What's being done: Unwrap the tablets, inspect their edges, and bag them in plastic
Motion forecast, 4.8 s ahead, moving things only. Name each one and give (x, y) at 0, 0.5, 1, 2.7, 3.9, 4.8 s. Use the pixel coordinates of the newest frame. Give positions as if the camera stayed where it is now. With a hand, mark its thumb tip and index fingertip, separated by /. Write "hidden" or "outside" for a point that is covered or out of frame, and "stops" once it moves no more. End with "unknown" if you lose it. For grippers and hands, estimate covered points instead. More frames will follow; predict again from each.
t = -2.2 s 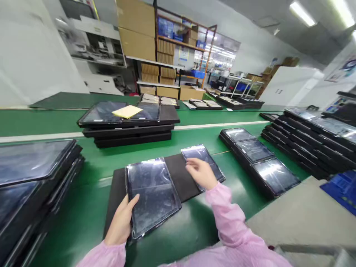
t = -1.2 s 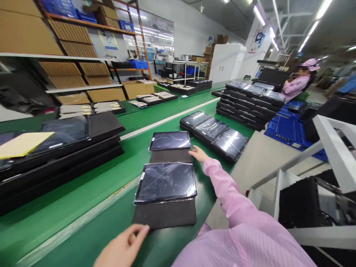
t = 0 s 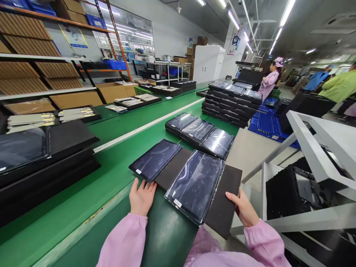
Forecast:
black foam tray: (182, 177) (180, 149) (201, 126) (197, 127) (197, 124) (189, 131)
film-covered black tablet: (196, 184) (196, 157) (212, 129) (208, 136) (210, 132) hidden
film-covered black tablet: (156, 159) (155, 132) (183, 114) (183, 114) (184, 116) (179, 121)
left hand: (141, 178)/(145, 178) (146, 154)/(147, 150) (180, 121)/(179, 121) unknown
right hand: (225, 190)/(226, 184) (227, 158)/(226, 156) (230, 131)/(228, 133) (219, 154)/(224, 152) (213, 144)/(212, 140) (174, 161)/(174, 150)

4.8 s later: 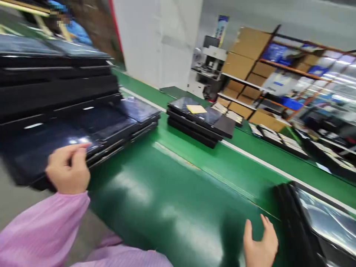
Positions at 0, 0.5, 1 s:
right hand: (252, 225)/(264, 218) (188, 182)/(195, 175) (108, 191)/(111, 186)

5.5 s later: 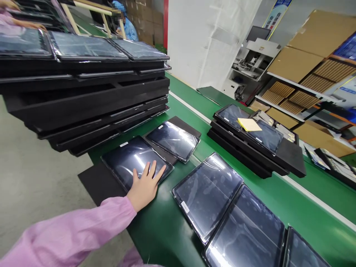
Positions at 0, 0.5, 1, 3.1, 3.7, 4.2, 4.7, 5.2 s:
black foam tray: hidden hidden (234, 230) (240, 248) stops
film-covered black tablet: hidden hidden (201, 183) (194, 197) (196, 196) (196, 196) (196, 196) (193, 199)
film-covered black tablet: hidden hidden (235, 225) (241, 244) stops
clear plastic film with label: hidden hidden (201, 182) (193, 197) (195, 197) (186, 185) (189, 193) (192, 202)
clear plastic film with label: hidden hidden (235, 225) (241, 244) stops
black foam tray: (146, 157) (142, 148) (145, 147) stops
film-covered black tablet: (136, 163) (136, 152) stops
film-covered black tablet: (173, 140) (169, 131) stops
left hand: (154, 181)/(164, 167) (157, 167)/(162, 156) (176, 177)/(183, 170) (158, 189)/(170, 185) (162, 214)/(165, 212) (152, 196)/(150, 199) unknown

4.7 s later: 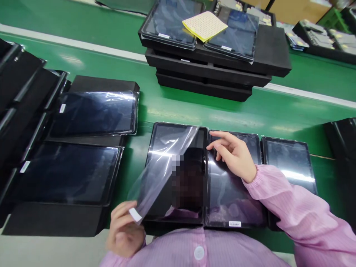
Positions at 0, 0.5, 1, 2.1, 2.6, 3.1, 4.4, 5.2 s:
film-covered black tablet: (175, 173) (174, 176) (169, 177) (173, 179) (172, 172) (170, 166) (174, 172) (174, 172)
clear plastic film with label: (170, 168) (177, 175) (204, 204) (201, 201) (200, 199) (171, 169) (174, 172) (174, 172)
right hand: (213, 145)/(207, 136) (192, 145)/(194, 121) (223, 170)/(234, 180) (223, 168)/(240, 180) (222, 168)/(229, 177) (201, 138)/(200, 117) (242, 233)/(232, 202) (256, 151)/(252, 155)

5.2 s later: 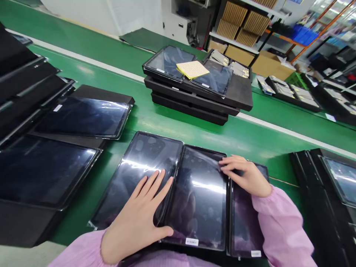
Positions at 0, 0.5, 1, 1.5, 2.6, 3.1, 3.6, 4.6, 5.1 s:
clear plastic film with label: (199, 197) (213, 209) (218, 214) (202, 194) (186, 182) (192, 190) (199, 196) (197, 181) (201, 193)
left hand: (168, 222)/(174, 178) (168, 225)/(172, 179) (163, 226)/(170, 180) (171, 221)/(173, 180) (171, 209)/(171, 173) (173, 181)/(185, 173) (177, 175)/(186, 167) (169, 168)/(185, 167) (187, 221)/(195, 196)
right hand: (223, 169)/(220, 172) (243, 184)/(254, 184) (262, 204)/(271, 202) (226, 156)/(231, 156) (208, 144)/(205, 144) (209, 152)/(205, 152) (212, 201)/(201, 195) (225, 184)/(219, 179) (212, 246)/(201, 231)

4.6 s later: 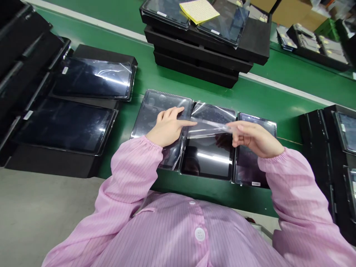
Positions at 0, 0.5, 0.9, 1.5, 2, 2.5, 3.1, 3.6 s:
clear plastic film with label: (207, 130) (210, 140) stops
clear plastic film with label: (255, 151) (255, 151) (255, 151) (251, 150) (260, 149) (242, 140) (262, 148) (233, 175)
left hand: (180, 122)/(194, 124) (198, 163)/(204, 146) (195, 165)/(199, 148) (241, 182)/(243, 164) (249, 174)/(242, 178) (229, 170)/(229, 171) (239, 168)/(233, 136) (240, 170)/(233, 136)
right hand: (233, 126)/(227, 127) (219, 177)/(210, 169) (250, 171)/(243, 168) (268, 162)/(266, 151) (296, 169)/(273, 156) (297, 171)/(284, 163) (276, 166)/(267, 153) (285, 208)/(267, 224)

